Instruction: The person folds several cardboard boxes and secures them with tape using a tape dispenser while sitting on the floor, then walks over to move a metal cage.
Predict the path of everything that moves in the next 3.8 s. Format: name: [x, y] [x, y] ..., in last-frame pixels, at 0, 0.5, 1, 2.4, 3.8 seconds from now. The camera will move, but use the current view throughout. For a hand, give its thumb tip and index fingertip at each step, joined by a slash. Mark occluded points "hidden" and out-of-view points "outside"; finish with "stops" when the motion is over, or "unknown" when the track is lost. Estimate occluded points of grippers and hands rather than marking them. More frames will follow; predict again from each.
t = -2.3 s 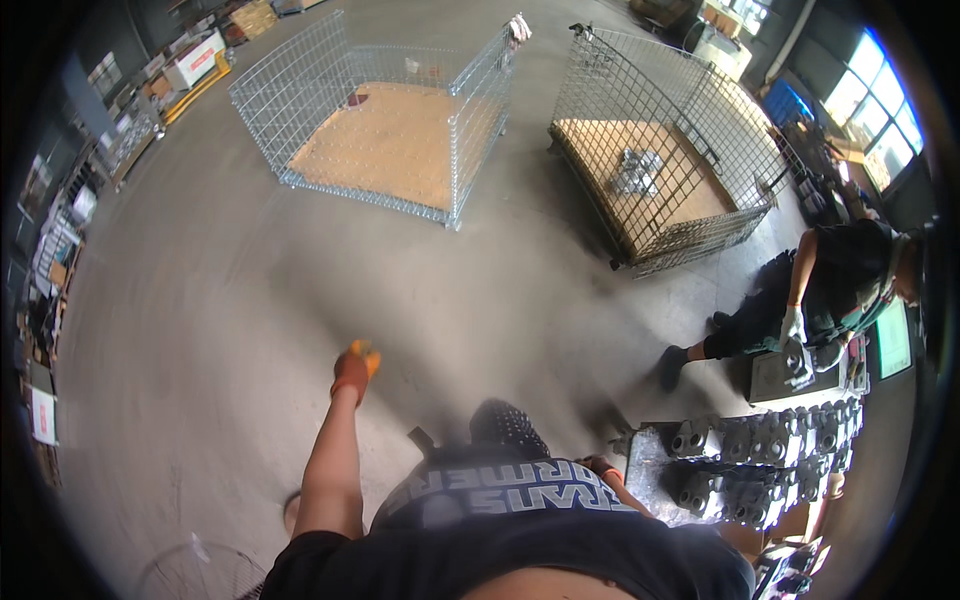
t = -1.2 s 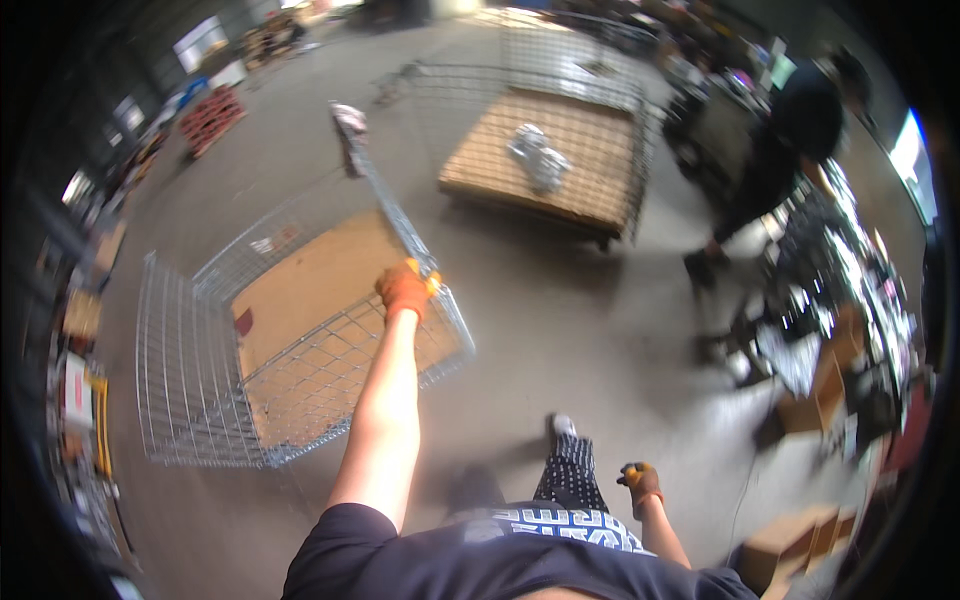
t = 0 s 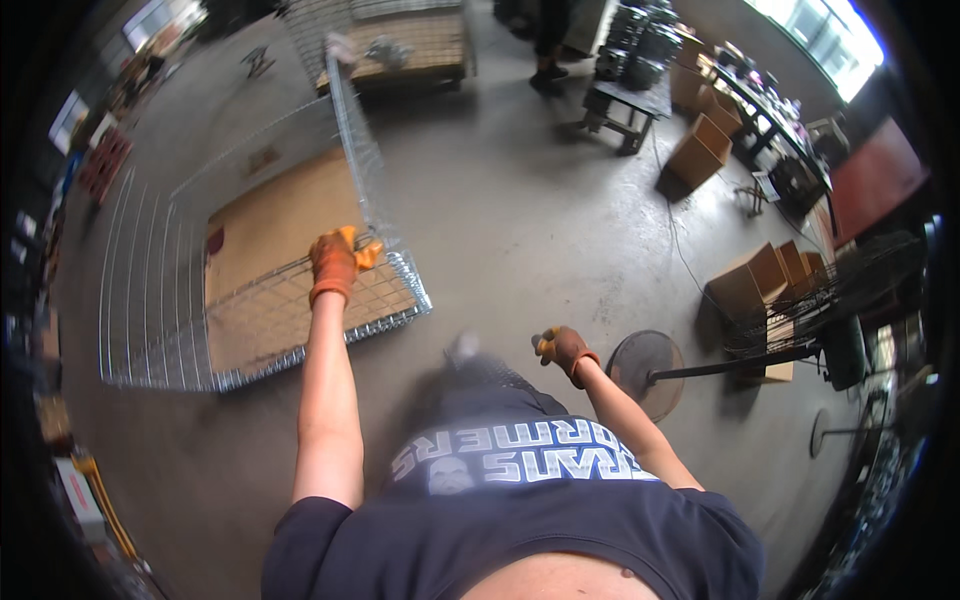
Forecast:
silver wire cage with cardboard base: [270, 255] [327, 276] [355, 294] [370, 423] [389, 432]
left hand: [370, 285]/[366, 283] [339, 404]/[345, 404] [399, 355]/[384, 355] [396, 581]/[387, 577] outside
right hand: [562, 373]/[563, 373] [514, 306]/[496, 293] [413, 247]/[407, 240] [525, 422]/[521, 414] [566, 517]/[565, 510]

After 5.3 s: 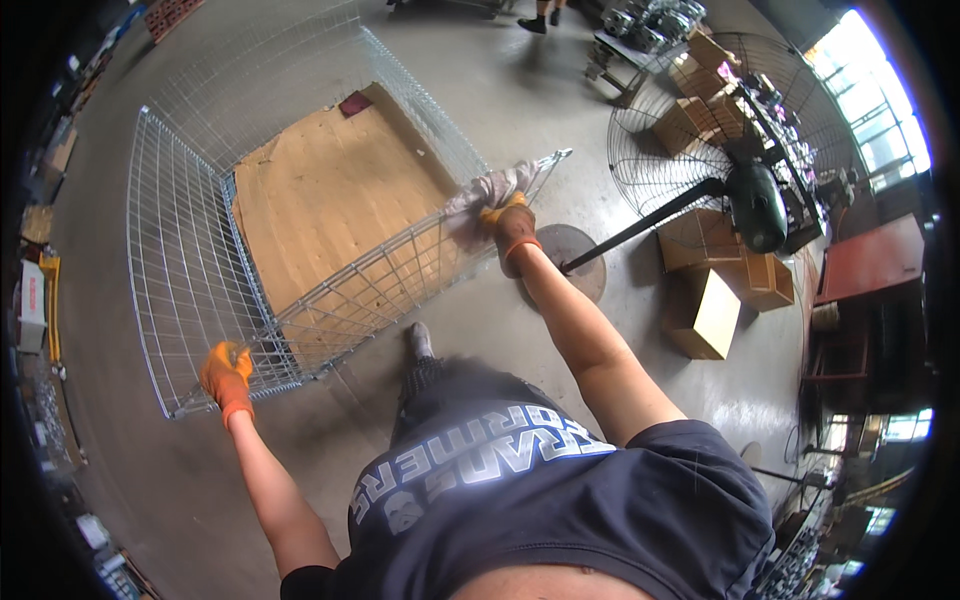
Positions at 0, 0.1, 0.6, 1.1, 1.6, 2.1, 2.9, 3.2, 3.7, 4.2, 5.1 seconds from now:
silver wire cage with cardboard base: [322, 217] [327, 216] [270, 255] [350, 197] stops
pink and white rag: [483, 201] [487, 204] [411, 77] [89, 275] [122, 274] [138, 188] [170, 248] [164, 161] [207, 80] [267, 23] outside
left hand: [241, 355]/[234, 350] [241, 352]/[236, 349] [251, 346]/[224, 328] [254, 494]/[252, 489] [238, 524]/[241, 524] [208, 513]/[213, 516] [117, 325]/[120, 329] [115, 280]/[116, 285] [142, 141]/[143, 144] [171, 104]/[172, 107] outside/[269, 2]
right hand: [486, 196]/[508, 187] [508, 172]/[502, 178] [377, 77]/[368, 49] unknown

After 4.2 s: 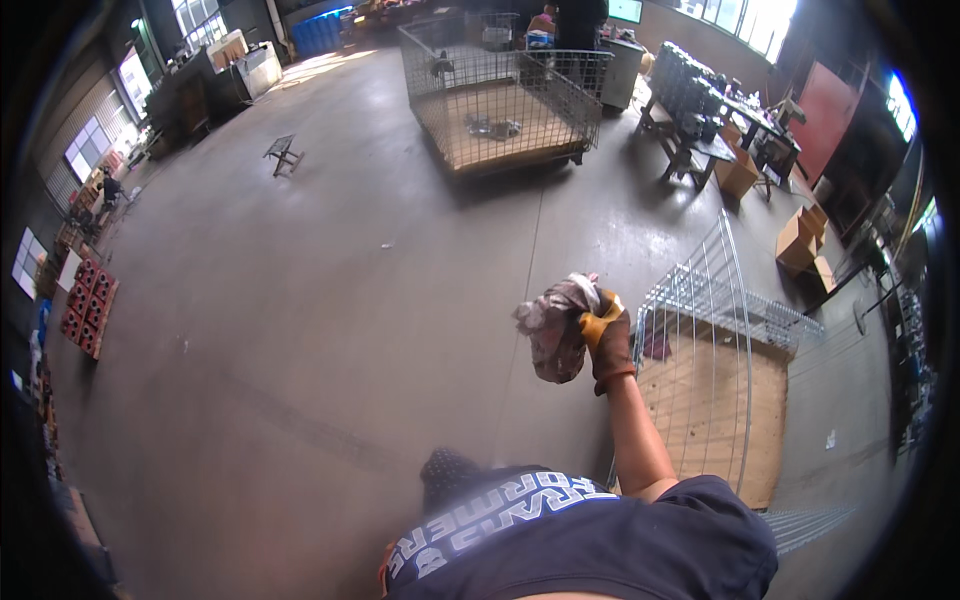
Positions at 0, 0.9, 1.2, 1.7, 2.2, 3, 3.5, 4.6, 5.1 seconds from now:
pink and white rag: [558, 324] [535, 82] [527, 24] [498, 111] hidden hidden hidden hidden hidden
left hand: [399, 538]/[401, 538] [341, 264]/[343, 268] [325, 272]/[325, 278] [352, 162]/[352, 167] [442, 204]/[444, 208] [492, 327]/[489, 324] [524, 506]/[525, 502] outside outside
right hand: [583, 309]/[587, 288] [517, 10]/[517, 12] [506, 4]/[511, 4] [391, 272]/[399, 276] [320, 297]/[317, 297] [325, 375]/[320, 365] [321, 462]/[312, 446] outside outside

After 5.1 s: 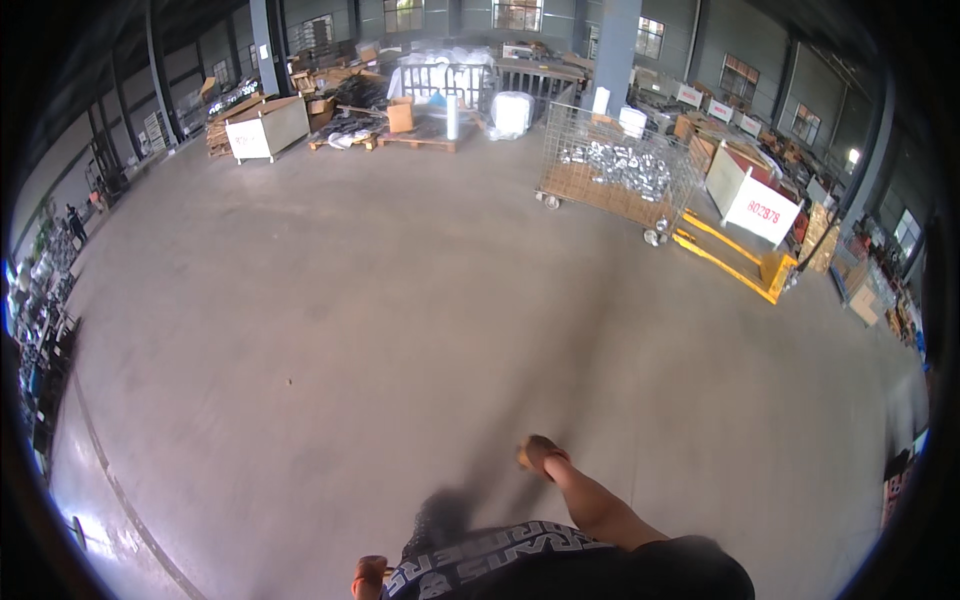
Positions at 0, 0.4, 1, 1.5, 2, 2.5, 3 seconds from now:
left hand: [387, 564]/[388, 565] [379, 440]/[378, 443] [398, 301]/[398, 304] [416, 238]/[415, 243] [448, 170]/[449, 170] [445, 173]/[444, 175] [485, 120]/[485, 121]
right hand: [527, 466]/[530, 460] [533, 390]/[531, 390] [520, 281]/[517, 283] [520, 219]/[521, 221] [527, 197]/[529, 200] [516, 144]/[517, 145] [543, 153]/[545, 156]

